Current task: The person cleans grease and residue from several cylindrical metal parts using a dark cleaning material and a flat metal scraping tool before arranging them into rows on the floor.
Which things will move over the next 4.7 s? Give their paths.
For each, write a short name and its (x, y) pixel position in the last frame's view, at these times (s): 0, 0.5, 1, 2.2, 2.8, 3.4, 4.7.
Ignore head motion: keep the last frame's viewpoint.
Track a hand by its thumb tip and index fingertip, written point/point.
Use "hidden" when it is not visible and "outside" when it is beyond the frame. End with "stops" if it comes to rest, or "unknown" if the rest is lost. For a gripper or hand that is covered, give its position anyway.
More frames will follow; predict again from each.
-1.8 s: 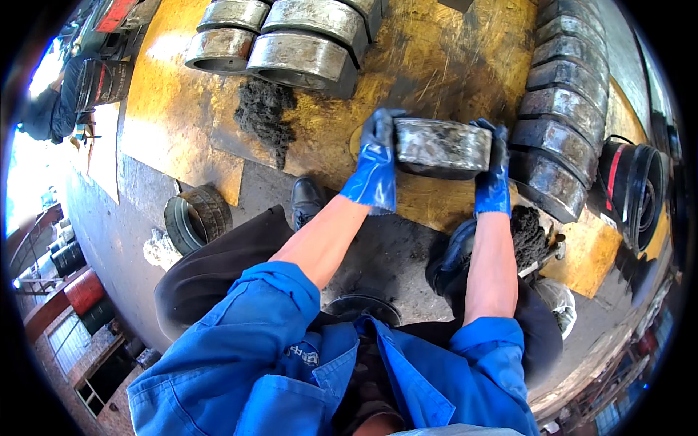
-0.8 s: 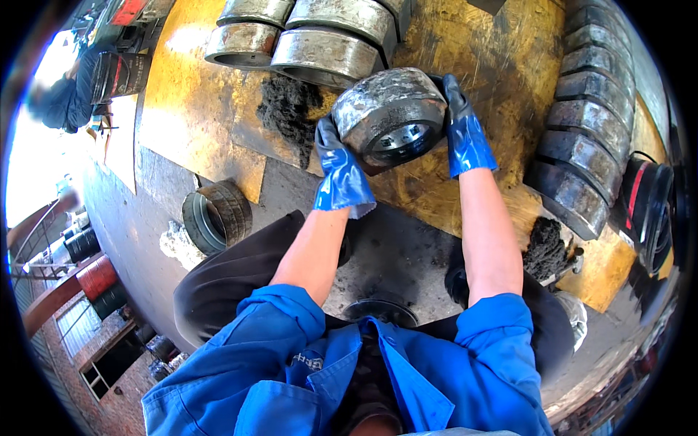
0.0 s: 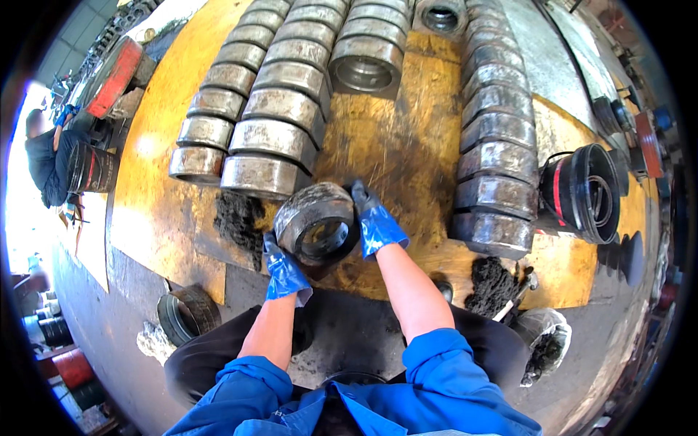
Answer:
flat metal scraper with bolt: (506, 310) (506, 310) (506, 310) (486, 305) (498, 308) (635, 279) (378, 268)
left hand: (266, 232)/(283, 220) (238, 206)/(238, 203) (147, 149)/(160, 147) (141, 204)/(146, 201) (165, 198)/(161, 188) (145, 206)/(152, 187) (118, 191)/(142, 157)

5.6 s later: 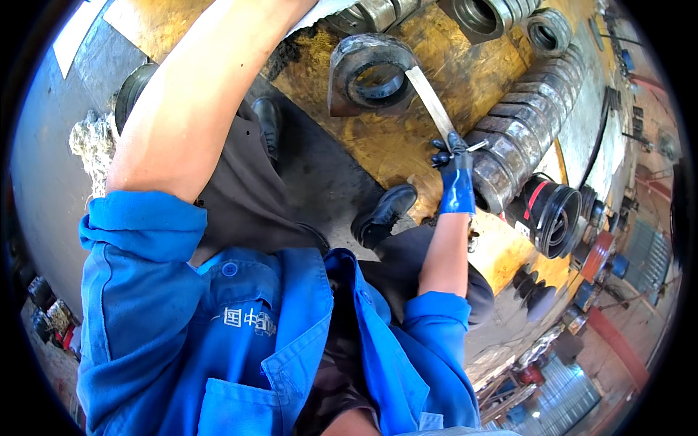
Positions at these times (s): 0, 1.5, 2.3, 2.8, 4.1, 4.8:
flat metal scraper with bolt: (433, 108) (412, 76) (390, 84) (439, 78) (439, 67) (421, 51)
right hand: (452, 134)/(446, 134) (446, 83)/(445, 86) (423, 83)/(427, 88) (478, 96)/(472, 101) (461, 80)/(456, 81) (454, 71)/(448, 74)

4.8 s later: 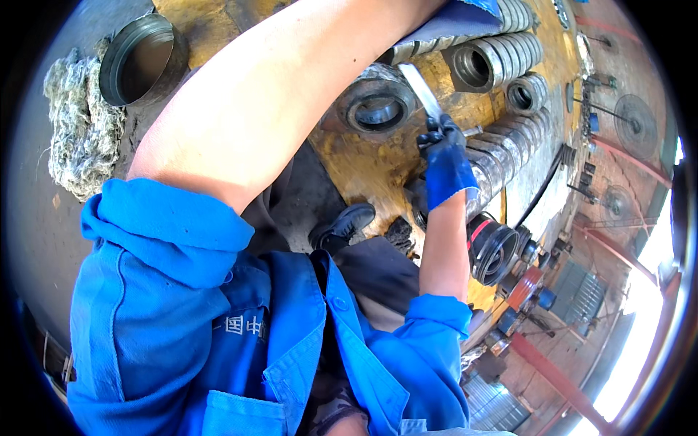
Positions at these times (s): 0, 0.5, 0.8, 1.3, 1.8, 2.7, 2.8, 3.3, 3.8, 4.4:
flat metal scraper with bolt: (422, 94) (440, 95) (482, 107) (460, 291) (381, 328) (461, 341) (494, 320) (356, 156) (366, 143) (374, 146)
right hand: (444, 119)/(438, 120) (464, 122)/(457, 121) (501, 146)/(491, 141) (457, 313)/(451, 306) (368, 332)/(373, 332) (429, 347)/(437, 344) (469, 326)/(479, 321) (334, 170)/(342, 167) (330, 151)/(346, 146) (348, 157)/(356, 145)

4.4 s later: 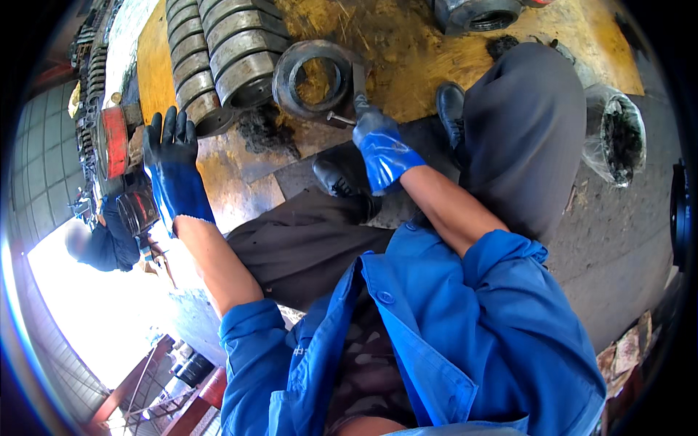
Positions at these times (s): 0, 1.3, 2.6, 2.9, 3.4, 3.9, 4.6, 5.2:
flat metal scraper with bolt: (360, 87) (360, 79) (353, 101) (366, 102) (346, 124) (342, 125) (336, 135) (334, 144)
left hand: (147, 135)/(158, 118) (159, 123)/(170, 110) (163, 111)/(171, 102) (172, 102)/(180, 92) (159, 138)/(168, 127) (166, 163)/(173, 150) (165, 166)/(171, 154) (187, 159)/(191, 145)
right hand: (364, 120)/(360, 104) (350, 100)/(351, 108) (350, 120)/(349, 119) (353, 130)/(355, 135) (327, 165)/(340, 153) (321, 197)/(334, 181) (311, 196)/(338, 187) (320, 191)/(329, 185)

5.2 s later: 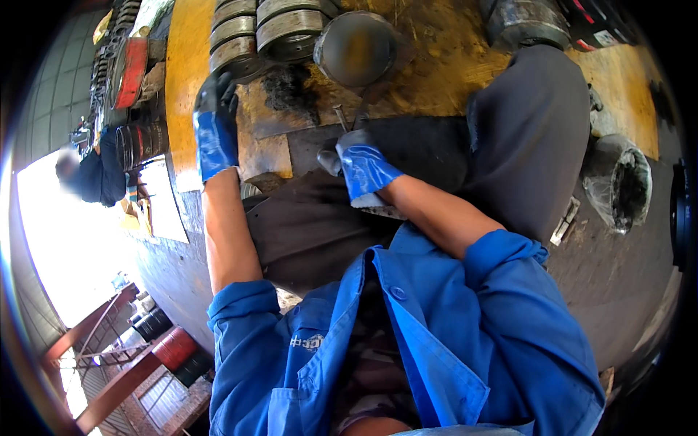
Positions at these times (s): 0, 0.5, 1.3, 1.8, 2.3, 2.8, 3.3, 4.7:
flat metal scraper with bolt: (361, 112) (368, 85) (374, 88) (387, 84) (377, 75) (385, 69) (385, 59) (367, 74)
left hand: (212, 82)/(219, 72) (362, 100)/(378, 98) (382, 73)/(385, 66) (379, 70)/(382, 64) (375, 61)/(379, 58) (371, 74)/(377, 68) (371, 62)/(377, 53) (364, 63)/(364, 57)
right hand: (335, 155)/(344, 151) (393, 69)/(375, 76) (405, 72)/(398, 72) (396, 71)/(395, 69) (394, 61)/(394, 57) (387, 72)/(396, 68) (389, 59)/(401, 53) (373, 68)/(371, 66)

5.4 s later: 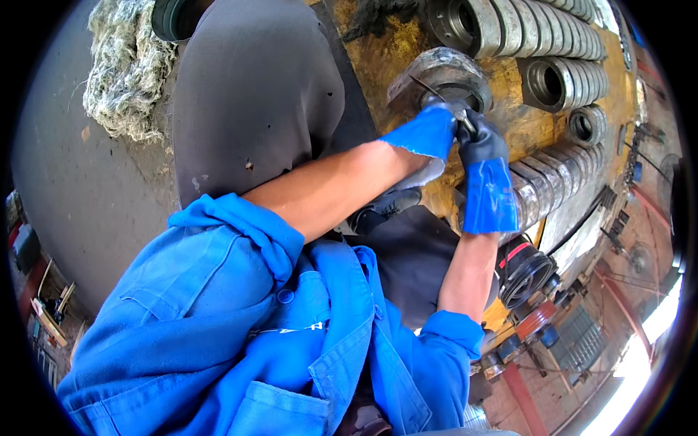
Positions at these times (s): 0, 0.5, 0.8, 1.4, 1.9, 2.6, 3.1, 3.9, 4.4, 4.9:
metal bearing housing with round bore: (443, 83) (443, 83) (443, 83) (443, 83) (437, 71) (462, 114) stops
flat metal scraper with bolt: (433, 94) (451, 86) (457, 94) (400, 115) (459, 128) (424, 143) (402, 117) (406, 117) (402, 119) (413, 115)
left hand: (473, 119)/(477, 124) (480, 101)/(475, 103) (473, 117)/(471, 110) (421, 128)/(420, 129) (416, 97)/(418, 96) unknown
right hand: (458, 126)/(457, 112) (471, 135)/(472, 126) (464, 136)/(452, 130) (409, 163)/(413, 148) (464, 148)/(462, 143) (411, 155)/(411, 150) (373, 110)/(382, 117) (381, 115)/(392, 119) (364, 128)/(388, 117) (377, 119)/(395, 116)

